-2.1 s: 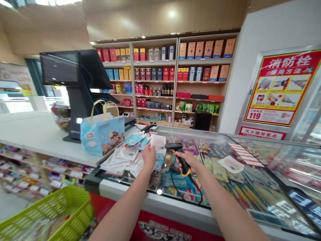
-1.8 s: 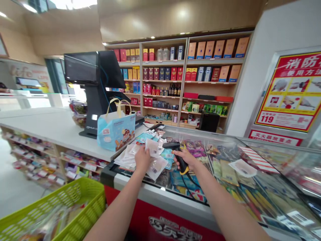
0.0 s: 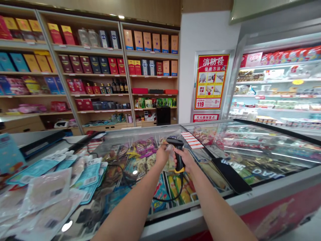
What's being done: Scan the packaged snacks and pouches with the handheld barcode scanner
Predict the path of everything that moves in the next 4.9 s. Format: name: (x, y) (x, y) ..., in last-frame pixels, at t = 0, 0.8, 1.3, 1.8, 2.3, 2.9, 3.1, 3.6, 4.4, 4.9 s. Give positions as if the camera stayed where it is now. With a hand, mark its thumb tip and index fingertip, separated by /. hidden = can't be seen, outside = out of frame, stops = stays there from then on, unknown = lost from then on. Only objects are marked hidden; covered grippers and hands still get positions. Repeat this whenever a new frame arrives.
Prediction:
black and yellow barcode scanner: (178, 151) (176, 157) (170, 157) (117, 170) (73, 191) (97, 182) (108, 180) (132, 169) (135, 165) (134, 166)
flat translucent white snack packet: (170, 150) (155, 142) (149, 142) (75, 163) (20, 202) (30, 205) (28, 213) outside hidden hidden
left hand: (168, 151)/(168, 151) (151, 146)/(152, 146) (146, 146)/(146, 146) (77, 168)/(80, 164) (26, 208)/(27, 189) (73, 183)/(70, 174) (71, 183)/(70, 177) (79, 215)/(81, 188) (86, 174)/(81, 171) (96, 163)/(89, 167)
right hand: (173, 148)/(173, 150) (168, 155)/(173, 157) (164, 154)/(166, 156) (106, 170)/(114, 171) (57, 195)/(68, 193) (83, 183)/(94, 183) (96, 181)/(105, 181) (123, 168)/(127, 170) (127, 165)/(132, 168) (126, 166)/(132, 171)

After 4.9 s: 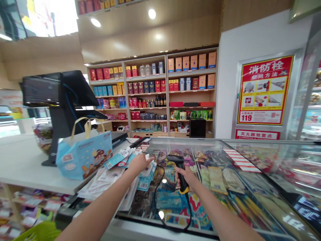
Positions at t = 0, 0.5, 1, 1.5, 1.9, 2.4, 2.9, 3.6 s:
black and yellow barcode scanner: (180, 169) (179, 170) (179, 170) (180, 170) (186, 165) (187, 166) (185, 168) (194, 165)
small white and pink pouch: (149, 160) (145, 164) (159, 153) (158, 153) (168, 155) (163, 151) (164, 151) (172, 151)
left hand: (149, 160)/(144, 161) (144, 166)/(141, 163) (158, 154)/(158, 153) (158, 157)/(158, 155) (169, 158)/(168, 154) (163, 154)/(163, 152) (164, 156)/(164, 153) (170, 155)/(171, 152)
right hand: (173, 167)/(177, 174) (173, 168)/(177, 173) (173, 168)/(177, 172) (174, 169)/(177, 172) (179, 162)/(184, 169) (180, 165)/(184, 172) (178, 167)/(182, 171) (187, 162)/(192, 167)

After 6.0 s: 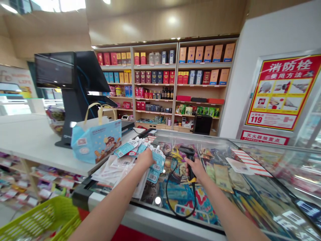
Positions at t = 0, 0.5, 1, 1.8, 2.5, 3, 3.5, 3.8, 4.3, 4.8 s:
black and yellow barcode scanner: (190, 160) (191, 161) (188, 164) (189, 164) (250, 164) (262, 169) (230, 163) (207, 159) (192, 160) (194, 162)
blue and white spouted pouch: (157, 159) (168, 142) (167, 143) (195, 149) (219, 155) (226, 159) (233, 163) stops
blue and white spouted pouch: hidden (152, 164) (152, 164) (152, 164) (152, 164) (152, 164) (152, 164) (152, 164) (158, 164) (171, 151)
left hand: (156, 154)/(148, 153) (160, 144)/(162, 145) (161, 145)/(162, 147) unknown
right hand: (182, 157)/(187, 163) (184, 159)/(188, 165) (182, 164)/(186, 168) (183, 162)/(186, 165) (239, 159)/(245, 165) (251, 163)/(257, 169) (221, 159)/(226, 164) (200, 157)/(205, 161) (186, 157)/(190, 162) (188, 162)/(192, 165)

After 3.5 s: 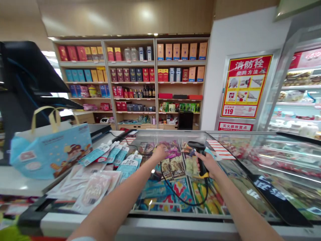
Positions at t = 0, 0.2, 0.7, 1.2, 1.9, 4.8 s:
black and yellow barcode scanner: (200, 155) (180, 154) (167, 158) (169, 160) (167, 163) (178, 153)
blue and white spouted pouch: (127, 169) (127, 169) (132, 168) (147, 152) (146, 151) (200, 153)
right hand: (193, 153)/(197, 157) (174, 154)/(179, 157) (160, 156)/(165, 160) (162, 160)/(167, 163) (160, 165)/(166, 167) (171, 151)/(176, 156)

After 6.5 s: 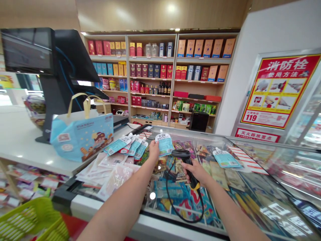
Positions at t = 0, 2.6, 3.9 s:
black and yellow barcode scanner: (187, 164) (236, 159) (190, 152)
blue and white spouted pouch: (165, 144) (215, 159) (215, 159)
blue and white spouted pouch: (117, 145) (117, 145) (166, 137)
left hand: (158, 140)/(159, 142) (194, 143)/(193, 139) (160, 139)/(162, 141)
right hand: (180, 164)/(184, 167) (226, 155)/(231, 160) (183, 151)/(188, 155)

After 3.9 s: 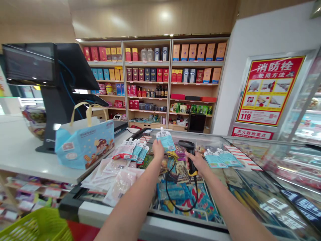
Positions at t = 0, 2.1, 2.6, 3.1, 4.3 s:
black and yellow barcode scanner: (190, 154) (230, 153) (233, 155) (224, 158) (189, 161)
blue and white spouted pouch: (166, 141) (213, 153) (212, 156) (211, 160) (211, 160)
red and white spouted pouch: (124, 151) (124, 151) (124, 151) (124, 151) (130, 143)
left hand: (161, 142)/(162, 145) (205, 151)/(206, 148) unknown
right hand: (183, 153)/(188, 157) (222, 149)/(226, 153) (225, 150)/(228, 155) (216, 154)/(220, 159) (182, 159)/(187, 165)

